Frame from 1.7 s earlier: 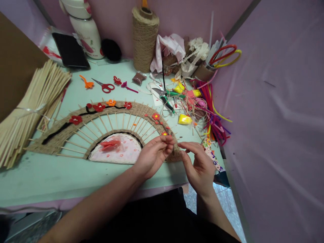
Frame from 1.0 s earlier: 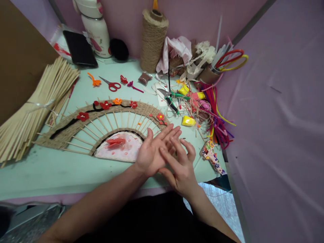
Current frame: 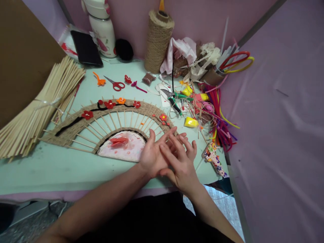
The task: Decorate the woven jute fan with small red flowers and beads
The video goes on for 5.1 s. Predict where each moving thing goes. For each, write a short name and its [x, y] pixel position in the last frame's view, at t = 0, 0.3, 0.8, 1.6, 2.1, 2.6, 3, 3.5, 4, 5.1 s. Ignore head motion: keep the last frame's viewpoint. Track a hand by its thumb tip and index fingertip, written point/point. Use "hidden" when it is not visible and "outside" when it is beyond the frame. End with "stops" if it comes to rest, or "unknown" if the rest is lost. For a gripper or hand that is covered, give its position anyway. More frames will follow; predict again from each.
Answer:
tiny red clay ball: [162, 155] [163, 155] [168, 142] [173, 128] stops
left hand: [151, 128]/[176, 127] [151, 128]/[176, 129] [175, 142]/[186, 150] [177, 146]/[187, 152] stops
right hand: [159, 172]/[160, 148] [167, 158]/[163, 155] [180, 126]/[177, 125] [180, 132]/[172, 126] [180, 131]/[174, 128] [178, 134]/[172, 130] [178, 133]/[172, 129] [180, 136]/[175, 131] [178, 135]/[174, 130] [179, 133]/[175, 127]

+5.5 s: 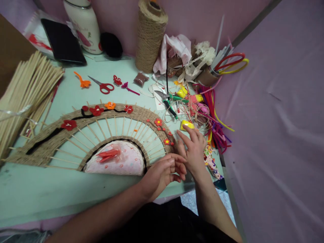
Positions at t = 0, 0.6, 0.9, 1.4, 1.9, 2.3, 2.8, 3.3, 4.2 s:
yellow clay packet: [187, 125] [187, 125] [187, 125] [199, 129] [200, 134] [198, 134] [198, 138] [194, 134] [188, 129]
left hand: [175, 158]/[184, 162] [191, 174]/[190, 170] [195, 146]/[200, 138] [199, 135]/[202, 129] [196, 137]/[206, 131] [196, 138]/[204, 130] [197, 139]/[206, 132] [204, 145]/[206, 141] [215, 150]/[206, 151]
right hand: [181, 140]/[177, 132] [198, 128]/[197, 126] [197, 128]/[195, 130] [212, 133]/[207, 134] [211, 140]/[207, 141] [218, 143]/[212, 141] [211, 143]/[204, 140] [211, 146]/[209, 147] [208, 153]/[202, 148]

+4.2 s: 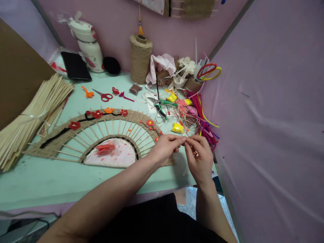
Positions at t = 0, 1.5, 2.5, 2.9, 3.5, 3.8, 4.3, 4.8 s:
tiny yellow clay bead: hidden [159, 147] [150, 148] [150, 147] [150, 145] [148, 148] [144, 154] [140, 160]
left hand: [191, 138]/[187, 143] [161, 146]/[164, 142] [150, 136]/[159, 134] [136, 131]/[157, 129] unknown
right hand: [187, 143]/[183, 140] [170, 149]/[165, 142] [163, 150]/[158, 144] [148, 157]/[149, 143] [148, 164]/[148, 142] [147, 165]/[148, 144] [149, 167]/[147, 144] [146, 174]/[142, 153]

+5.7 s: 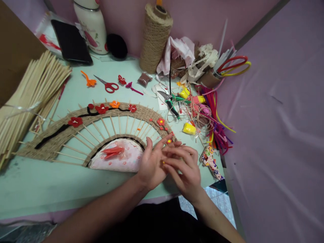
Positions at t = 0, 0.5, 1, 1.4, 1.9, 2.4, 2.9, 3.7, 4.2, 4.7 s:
tiny yellow clay bead: [164, 163] hidden hidden hidden hidden [172, 133] stops
left hand: [150, 135]/[172, 135] [177, 154]/[187, 158] stops
right hand: [168, 161]/[166, 161] [174, 132]/[173, 132] [174, 134]/[172, 132] [173, 137]/[171, 133] [175, 139]/[172, 134] [177, 139]/[174, 132] [175, 139]/[172, 133] [176, 140]/[173, 133] [176, 140]/[173, 134] [177, 139]/[174, 132]

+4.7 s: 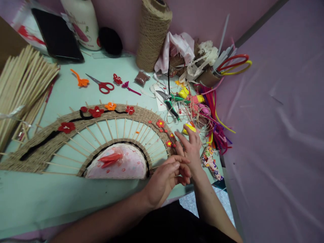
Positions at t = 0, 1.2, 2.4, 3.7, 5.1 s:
red clay in clear plastic bag: [110, 159] [110, 159] [113, 157] [150, 176] [141, 173]
left hand: [180, 162]/[189, 163] [196, 178]/[194, 173] [120, 161]/[118, 148] [142, 177]/[148, 172] [138, 180]/[143, 170]
right hand: [177, 141]/[174, 134] [189, 148]/[186, 142] [162, 192]/[155, 193] [168, 178]/[166, 182] [174, 178]/[173, 180]

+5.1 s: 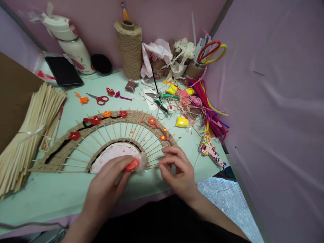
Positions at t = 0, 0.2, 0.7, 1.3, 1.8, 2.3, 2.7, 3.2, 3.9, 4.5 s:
red clay in clear plastic bag: [133, 164] [118, 155] [114, 157] stops
small pinch of red clay: [159, 165] [166, 155] [165, 159] [184, 140] [170, 132] [168, 134] hidden hidden hidden [181, 138]
left hand: [131, 169]/[135, 160] [118, 160]/[119, 149] [170, 162]/[172, 169] [188, 163]/[183, 161] [182, 162]/[180, 161] [178, 154]/[177, 156] [173, 145]/[172, 145] [171, 144]/[171, 144] [174, 146]/[173, 146] [175, 150]/[173, 144]
right hand: [162, 164]/[160, 165] [167, 155]/[167, 157] [171, 165]/[164, 159] [188, 143]/[183, 140] [173, 133]/[169, 134] [171, 134]/[168, 136] [171, 134]/[169, 136] [170, 134]/[170, 135] [188, 136]/[185, 137] [185, 139]/[181, 138]

